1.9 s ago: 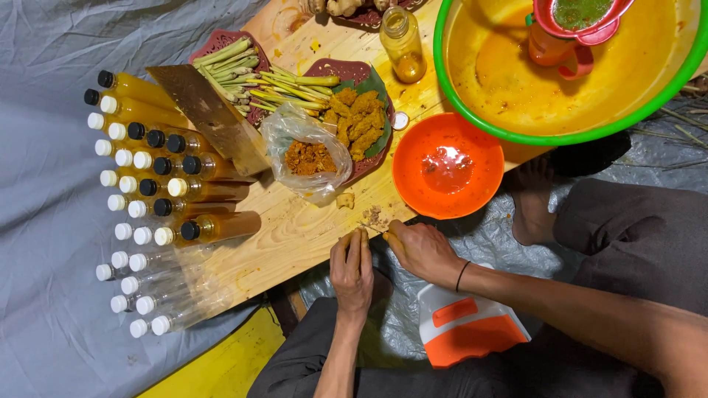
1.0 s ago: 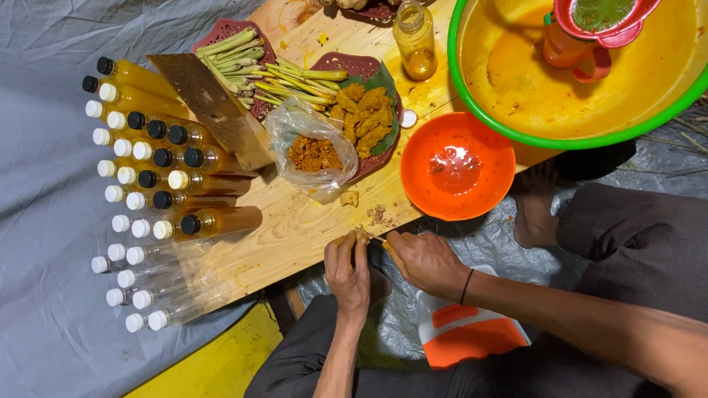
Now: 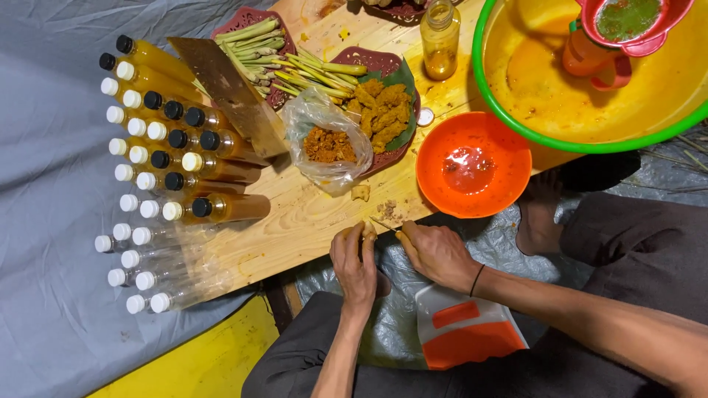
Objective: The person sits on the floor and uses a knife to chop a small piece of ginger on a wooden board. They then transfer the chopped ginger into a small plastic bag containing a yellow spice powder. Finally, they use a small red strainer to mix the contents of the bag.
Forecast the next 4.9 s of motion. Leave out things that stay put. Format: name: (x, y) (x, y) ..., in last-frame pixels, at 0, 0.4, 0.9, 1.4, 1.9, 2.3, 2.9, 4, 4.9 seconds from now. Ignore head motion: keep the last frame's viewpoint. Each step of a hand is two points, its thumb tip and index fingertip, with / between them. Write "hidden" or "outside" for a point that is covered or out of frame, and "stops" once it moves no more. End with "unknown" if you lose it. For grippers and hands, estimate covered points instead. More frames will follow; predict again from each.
small knife with pink handle: (394, 230) (394, 232) (396, 234) (397, 234) (398, 233) (396, 239) (392, 234) (395, 228) (415, 225)
small piece of ginger: (368, 230) (369, 231) (370, 228) (374, 230) (376, 229) (376, 230) (375, 226) (372, 225) (351, 216)
left hand: (373, 234)/(366, 223) (384, 238)/(369, 226) (374, 236)/(370, 228) (377, 236)/(372, 229) (379, 241)/(377, 230) (382, 238)/(381, 231) (381, 236)/(381, 231) (375, 234)/(374, 229) (348, 225)/(342, 209)
right hand: (404, 236)/(413, 242) (405, 236)/(415, 244) (405, 241)/(413, 248) (407, 241)/(413, 247) (409, 241)/(414, 246) (407, 247)/(410, 250) (403, 244)/(409, 248) (404, 237)/(411, 242) (430, 227)/(433, 236)

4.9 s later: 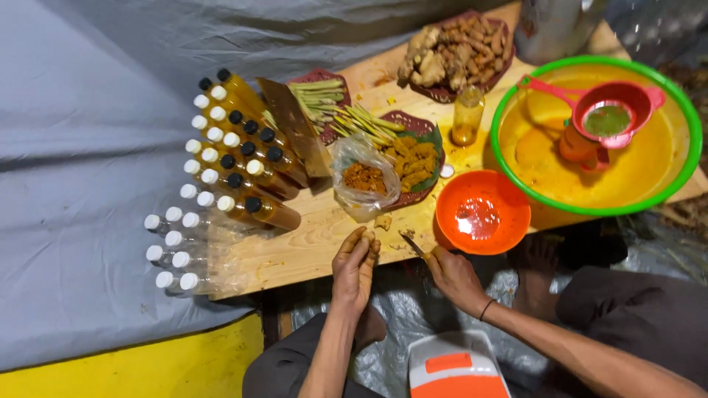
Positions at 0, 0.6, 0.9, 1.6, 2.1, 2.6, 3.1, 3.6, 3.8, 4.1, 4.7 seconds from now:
small knife with pink handle: (420, 253) (421, 264) (424, 259) (434, 212) (434, 204) (415, 209) (425, 225) (425, 222) (425, 226) (422, 228) (428, 194)
small piece of ginger: (368, 235) (364, 236) (353, 237) (350, 214) (335, 195) (391, 200) (382, 197) (379, 204) (375, 203) (375, 202) (380, 199)
left hand: (365, 242)/(362, 230) (351, 242)/(365, 234) (343, 242)/(360, 227) (332, 210)/(352, 209) (337, 196)/(330, 183) (402, 206)/(388, 193) (385, 204)/(382, 190) (368, 208)/(377, 190) (363, 204)/(373, 187) (363, 201)/(375, 191) (370, 194)/(382, 196)
right hand: (433, 256)/(434, 265) (429, 273)/(434, 279) (431, 262)/(426, 275) (438, 216)/(443, 212) (431, 212)/(439, 204) (415, 215)/(418, 212) (427, 234)/(435, 229) (427, 227)/(427, 227) (427, 231)/(425, 231) (427, 230)/(424, 232) (419, 205)/(421, 200)

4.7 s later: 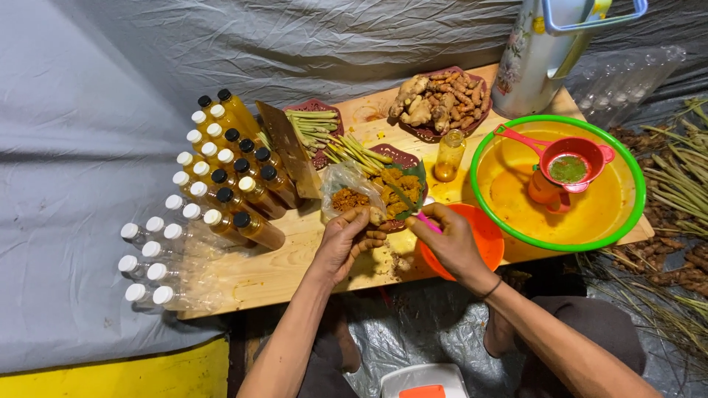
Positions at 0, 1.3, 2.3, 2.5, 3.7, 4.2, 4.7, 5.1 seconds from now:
small knife with pink handle: (418, 213) (411, 211) (411, 206) (405, 194) (384, 190) (380, 191) (379, 190) (387, 188)
small piece of ginger: (374, 216) (384, 219) (369, 215) (359, 205) hidden hidden (351, 208) (347, 212)
left hand: (366, 210)/(375, 214) (382, 224)/(387, 207) (381, 224)/(371, 206) (367, 211)/(362, 198) (382, 236)/(392, 228) (386, 248)/(392, 246) (353, 212)/(352, 204) (351, 217)/(348, 208)
right hand: (410, 222)/(412, 218) (402, 218)/(403, 223) (405, 214)/(409, 220) (410, 194)/(410, 208) (389, 194)/(397, 195) (381, 201)/(388, 198) (378, 189)/(388, 197) (386, 191)/(398, 197)

